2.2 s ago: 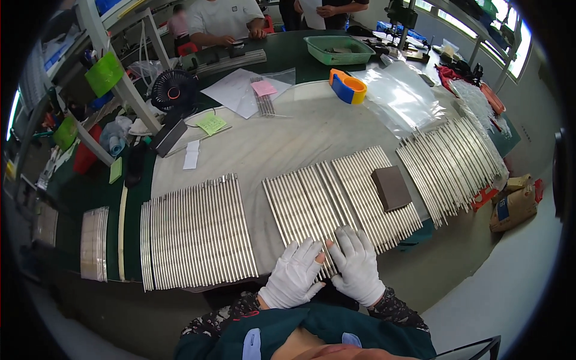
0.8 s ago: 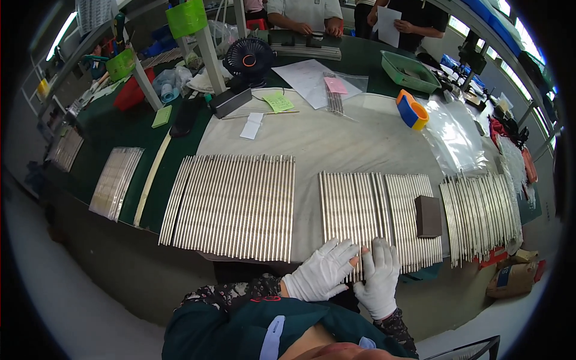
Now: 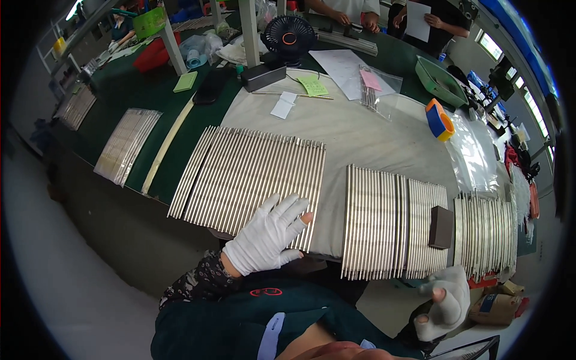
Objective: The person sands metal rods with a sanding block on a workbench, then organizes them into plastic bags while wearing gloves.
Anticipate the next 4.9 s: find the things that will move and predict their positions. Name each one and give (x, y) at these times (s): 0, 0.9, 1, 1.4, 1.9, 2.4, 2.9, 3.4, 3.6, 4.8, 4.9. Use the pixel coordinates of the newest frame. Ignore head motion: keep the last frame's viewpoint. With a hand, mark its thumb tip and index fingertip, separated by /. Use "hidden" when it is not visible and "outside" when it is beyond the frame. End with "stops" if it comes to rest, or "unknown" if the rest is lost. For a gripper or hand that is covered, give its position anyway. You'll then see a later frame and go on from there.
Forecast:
brown sanding block: (441, 228) (441, 228) (441, 228) (441, 228) (435, 217) (435, 217) (435, 216) (392, 267) (376, 275) (428, 226) (425, 215)
left hand: (296, 257)/(311, 215) (331, 293)/(357, 258) (339, 294)/(364, 260) (336, 290)/(369, 257) (351, 215)/(376, 198) (363, 216)/(385, 198) stops

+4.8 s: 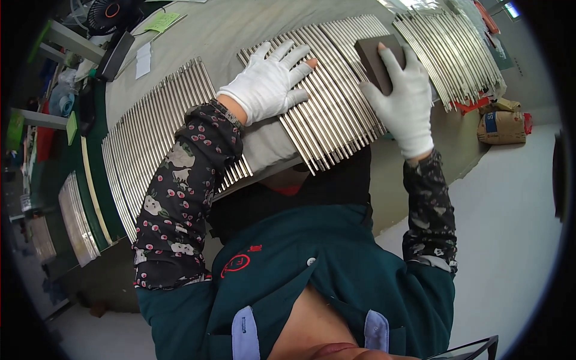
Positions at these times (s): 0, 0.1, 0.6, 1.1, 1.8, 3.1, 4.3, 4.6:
brown sanding block: (381, 61) (370, 54) (370, 46) (365, 54) (378, 29) (385, 39) stops
row of metal rods: (317, 97) (315, 99) (320, 85) (312, 88) (322, 90) (302, 56) stops
left hand: (301, 94)/(310, 59) (300, 91)/(311, 57) (299, 86)/(307, 52) (295, 97)/(302, 65) (292, 105)/(302, 70) (289, 121)/(298, 97) (309, 114)/(317, 84) (310, 115)/(319, 84)
right hand: (366, 85)/(382, 48) (357, 71)/(373, 38) (354, 64)/(367, 33) (346, 77)/(363, 45) (356, 60)/(373, 29) unknown

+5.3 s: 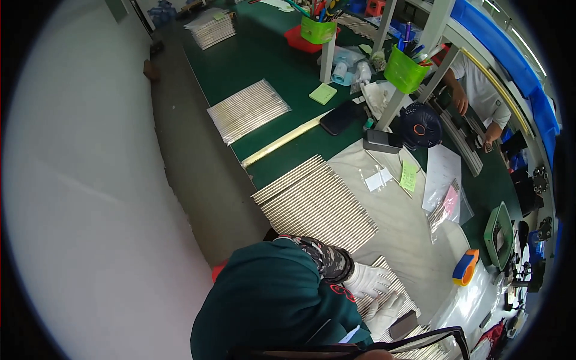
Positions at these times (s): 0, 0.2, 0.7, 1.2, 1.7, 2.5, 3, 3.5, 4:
bag of rods with pink note: (448, 208) (448, 208) (448, 208) (448, 208) (448, 208) (448, 208) (448, 208) (442, 236) (444, 237)
left hand: (360, 298)/(375, 297) (360, 299)/(377, 298) (357, 300)/(376, 298) (353, 300)/(373, 297) (347, 296)/(368, 295) (351, 278)/(373, 283) (351, 281)/(372, 287) unknown
right hand: (374, 302)/(398, 291) (362, 307)/(386, 302) (358, 307)/(383, 302) (351, 309)/(379, 303) (345, 307)/(371, 302) (355, 304)/(379, 298) (434, 228)/(437, 234) (439, 264)/(441, 266) (417, 219)/(424, 214)

